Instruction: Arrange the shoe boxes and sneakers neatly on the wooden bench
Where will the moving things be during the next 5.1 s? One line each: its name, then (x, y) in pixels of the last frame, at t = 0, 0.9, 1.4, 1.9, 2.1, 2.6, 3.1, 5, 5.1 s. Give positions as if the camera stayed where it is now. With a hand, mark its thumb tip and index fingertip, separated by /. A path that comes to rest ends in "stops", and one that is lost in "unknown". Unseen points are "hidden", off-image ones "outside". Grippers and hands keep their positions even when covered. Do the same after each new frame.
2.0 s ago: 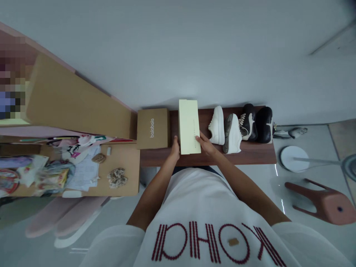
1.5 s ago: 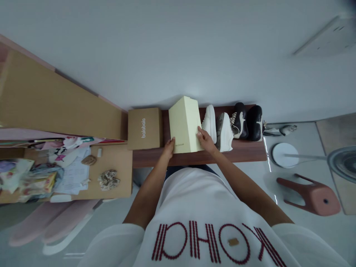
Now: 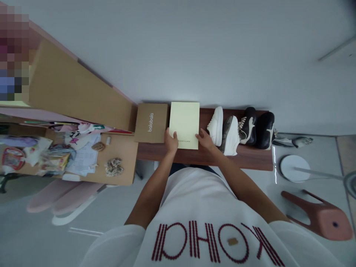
white sneaker: (231, 136) (234, 136) (235, 135) (235, 128) (234, 127) (232, 127) (237, 128) stops
left hand: (175, 133)/(170, 128) (214, 139)/(208, 134) (219, 138)/(215, 135) (218, 138)/(216, 135) (217, 137)/(214, 135) (215, 139)/(213, 137) (229, 136)/(229, 134) (258, 140)/(257, 140) unknown

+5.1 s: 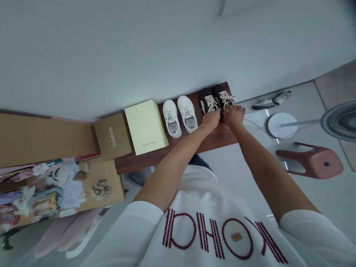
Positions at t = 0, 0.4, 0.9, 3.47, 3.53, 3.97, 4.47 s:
pale yellow shoe box: (146, 128) (146, 128) (146, 128) (146, 128) (146, 128) (148, 128) (147, 135)
black sneaker with cream laces: (209, 105) (208, 107) (208, 107) (213, 110) stops
right hand: (225, 111)/(226, 111) (217, 108)/(218, 106) (195, 148)/(195, 145) unknown

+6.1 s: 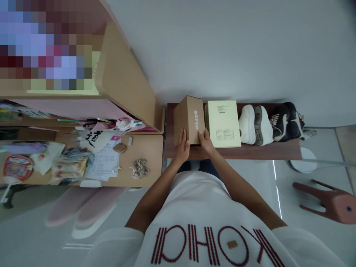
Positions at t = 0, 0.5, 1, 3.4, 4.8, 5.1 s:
brown balabala shoe box: (189, 121) (185, 122) (184, 121) (179, 118) (177, 119) (186, 119)
left hand: (188, 141)/(184, 130) (174, 136)/(171, 132) (170, 134)/(166, 131) (163, 125)/(171, 127) (165, 128)/(174, 130) (174, 132)/(176, 133)

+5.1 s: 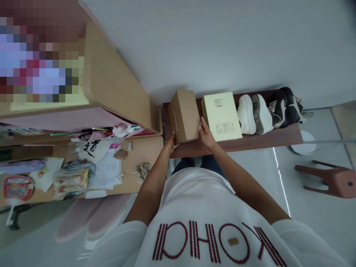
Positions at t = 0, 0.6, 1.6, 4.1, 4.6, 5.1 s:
pale yellow shoe box: (222, 116) (222, 116) (222, 116) (216, 111) (223, 109) (220, 110)
left hand: (174, 131)/(176, 132) (170, 130)/(165, 127) (172, 128)/(164, 124) (218, 123)/(204, 116) unknown
right hand: (198, 127)/(201, 117) (189, 127)/(196, 118) (189, 126)/(194, 121) unknown

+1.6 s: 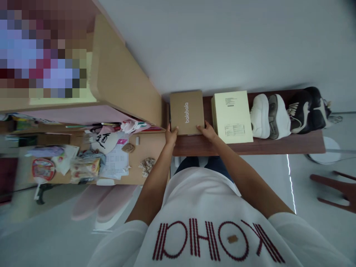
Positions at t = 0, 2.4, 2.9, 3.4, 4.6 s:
pale yellow shoe box: (233, 117) (225, 111) (233, 109) (230, 110) (222, 113)
left hand: (178, 126)/(170, 121) (228, 124)/(213, 115) unknown

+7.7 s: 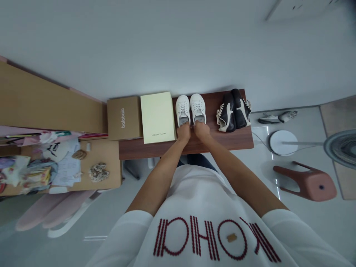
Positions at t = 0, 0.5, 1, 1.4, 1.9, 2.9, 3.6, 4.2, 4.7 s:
black sneaker with cream laces: (226, 113) (226, 113) (226, 112) (223, 111) stops
left hand: (190, 128)/(189, 126) (211, 128)/(210, 120) (225, 132)/(223, 129) (227, 128)/(226, 126) (226, 123)/(225, 123) (212, 132)/(212, 127) unknown
right hand: (195, 127)/(195, 126) (224, 121)/(223, 118) (239, 128)/(244, 121) (237, 127)/(239, 124) (235, 124)/(234, 121) (227, 124)/(226, 120) (175, 141)/(179, 138) (170, 131)/(162, 136) (182, 131)/(181, 129)

